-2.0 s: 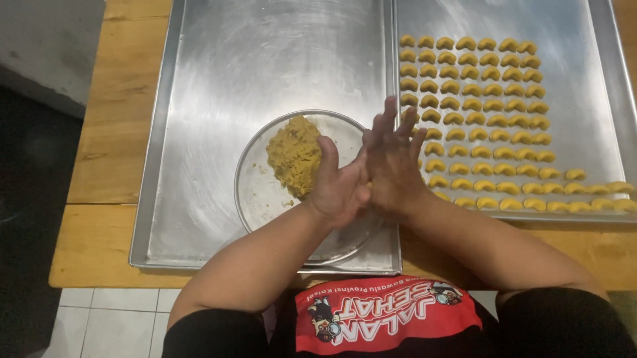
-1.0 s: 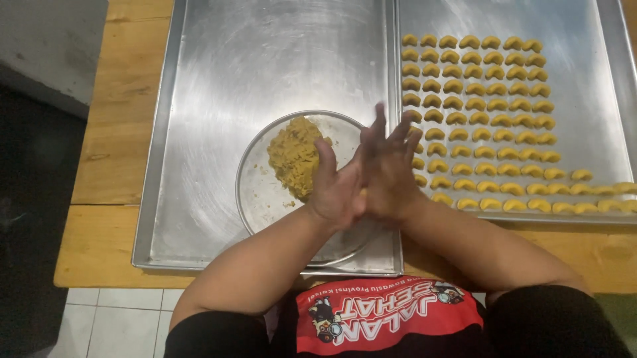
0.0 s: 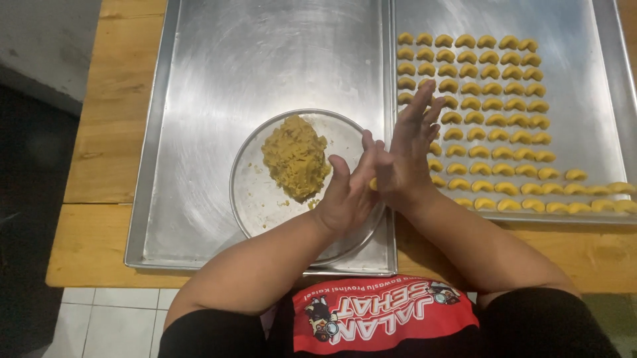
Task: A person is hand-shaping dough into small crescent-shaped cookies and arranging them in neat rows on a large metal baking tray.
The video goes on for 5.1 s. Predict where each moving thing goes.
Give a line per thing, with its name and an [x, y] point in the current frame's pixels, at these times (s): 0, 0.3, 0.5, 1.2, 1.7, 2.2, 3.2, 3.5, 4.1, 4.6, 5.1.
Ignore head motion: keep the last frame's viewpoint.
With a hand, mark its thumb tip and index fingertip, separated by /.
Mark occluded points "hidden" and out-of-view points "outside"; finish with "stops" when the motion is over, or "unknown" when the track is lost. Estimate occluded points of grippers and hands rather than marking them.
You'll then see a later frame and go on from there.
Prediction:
small yellow dough piece: [374, 184] hidden hidden hidden hidden [357, 180] [542, 228] [610, 208] outside outside outside
left hand: [321, 157]/[388, 136] [320, 179]/[374, 126] [320, 161]/[373, 130] [321, 160]/[380, 129] [327, 143]/[373, 121] [296, 140]/[363, 129] [449, 178]/[447, 155] [503, 176]/[487, 156] [603, 150]/[568, 143] [609, 146]/[574, 147] [589, 147]/[564, 145]
right hand: [376, 151]/[427, 86] [363, 184]/[401, 101] [371, 179]/[416, 94] [366, 168]/[403, 97] [340, 197]/[369, 121] [368, 191]/[369, 171] [457, 213]/[463, 197] [506, 213]/[505, 194] [602, 178]/[607, 163] [593, 179]/[590, 167] [601, 168]/[600, 167]

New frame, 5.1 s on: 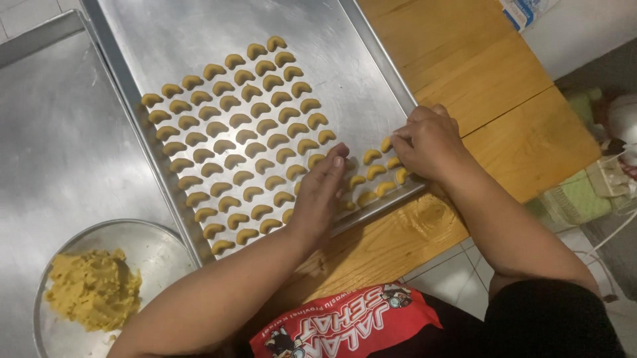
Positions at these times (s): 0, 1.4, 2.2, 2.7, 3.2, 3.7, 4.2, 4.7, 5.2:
small yellow dough piece: [387, 144] [296, 236] stops
small yellow dough piece: hidden hidden [147, 240] [139, 287] [64, 305] [133, 302] hidden hidden hidden
left hand: [336, 157]/[343, 145] [38, 274]/[48, 249] [57, 270]/[87, 234] [99, 258]/[137, 228] outside/[44, 242] [55, 276]/[148, 230] [74, 345]/[43, 259] outside/[70, 237] [52, 274]/[151, 235]
right hand: [395, 141]/[398, 138] [135, 255]/[111, 253] [144, 218]/[147, 224] [135, 283]/[122, 284] [127, 288]/[119, 276] [88, 325]/[37, 242] [94, 353]/[52, 253] outside/[47, 329] [107, 325]/[87, 222]

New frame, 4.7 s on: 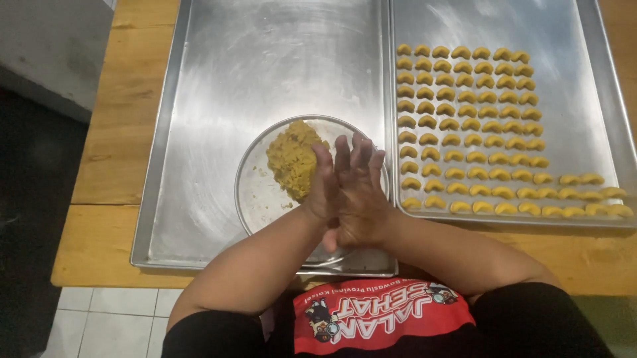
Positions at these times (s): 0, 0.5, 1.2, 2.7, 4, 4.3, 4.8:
left hand: [308, 135]/[375, 110] [302, 140]/[378, 146] [296, 141]/[381, 137] [320, 135]/[383, 138] [318, 156]/[373, 119] [306, 153]/[380, 139] [297, 137]/[393, 123]
right hand: [332, 259]/[325, 168] [340, 192]/[353, 112] [360, 167]/[378, 96] [349, 195]/[349, 113] [355, 184]/[388, 105] [372, 166]/[397, 90] [352, 171]/[391, 95]

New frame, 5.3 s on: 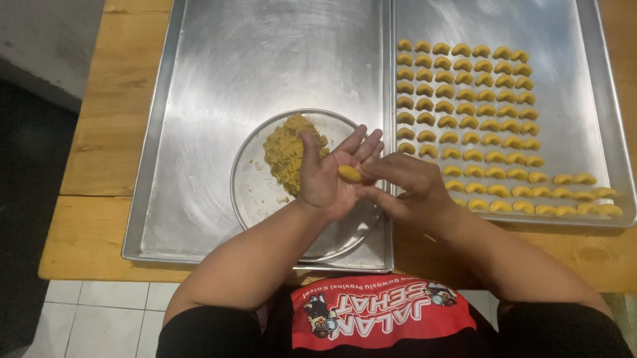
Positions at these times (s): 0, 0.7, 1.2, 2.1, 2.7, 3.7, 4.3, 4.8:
small yellow dough piece: [349, 174] [423, 195] [504, 208] [595, 176] [602, 171] [584, 176] stops
left hand: [290, 136]/[363, 127] [412, 157]/[425, 136] [505, 168]/[491, 156] [598, 145]/[562, 149] [570, 148]/[548, 145] [532, 153]/[531, 151] [533, 158]/[533, 154] [533, 162]/[534, 156]
right hand: [357, 192]/[359, 171] [424, 200]/[423, 188] [507, 221]/[509, 204] [599, 182]/[604, 173] [608, 180]/[615, 164] [583, 174]/[583, 164] [579, 175]/[582, 165] [588, 175]/[590, 168]

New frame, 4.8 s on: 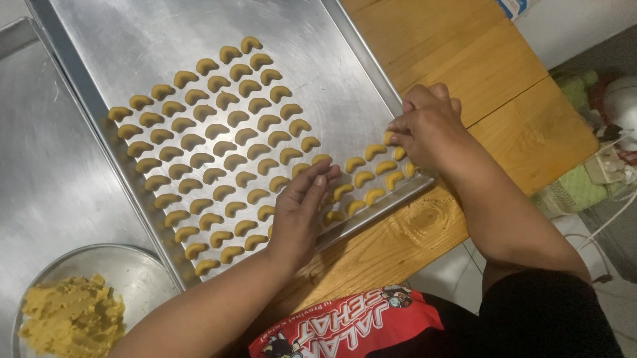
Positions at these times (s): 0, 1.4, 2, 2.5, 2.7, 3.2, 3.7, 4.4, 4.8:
small yellow dough piece: [392, 137] hidden hidden hidden hidden hidden hidden [385, 208] [385, 208]
small yellow dough piece: hidden hidden hidden [155, 306] [147, 310] [125, 320] [101, 332] hidden hidden
left hand: [322, 179]/[330, 161] [95, 278]/[93, 248] [44, 304]/[61, 265] [85, 286]/[150, 233] [98, 281]/[155, 234] [110, 295]/[144, 236] outside/[61, 253] [50, 321]/[38, 296] [96, 278]/[168, 248]
right hand: [394, 138]/[394, 130] [196, 272]/[174, 265] [159, 297]/[151, 292] [167, 301]/[157, 287] [152, 322]/[141, 325] [149, 315]/[151, 310] [166, 255]/[141, 258] outside outside/[37, 357]

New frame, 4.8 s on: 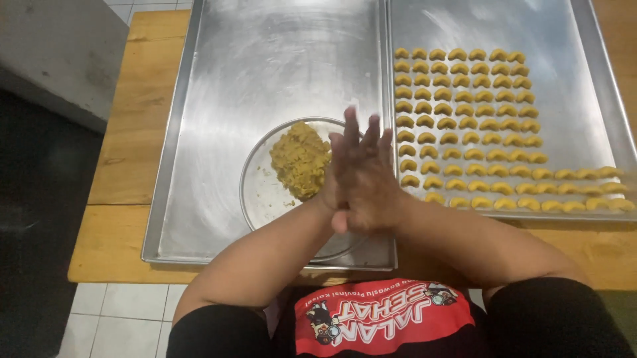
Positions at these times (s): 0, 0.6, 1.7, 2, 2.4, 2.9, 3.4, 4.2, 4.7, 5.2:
left hand: [324, 137]/[382, 138] [309, 139]/[371, 129] [329, 140]/[394, 143] [306, 138]/[377, 134] [309, 136]/[368, 125] [305, 143]/[391, 127] [319, 144]/[399, 139] [312, 139]/[387, 133] [309, 135]/[381, 114] [314, 144]/[381, 136]
right hand: [336, 224]/[332, 136] [344, 226]/[346, 151] [343, 181]/[365, 107] [375, 161]/[385, 99] [349, 183]/[360, 126] [366, 176]/[390, 111] [363, 177]/[395, 103] [372, 180]/[379, 106] [349, 190]/[364, 130] [363, 185]/[395, 109]

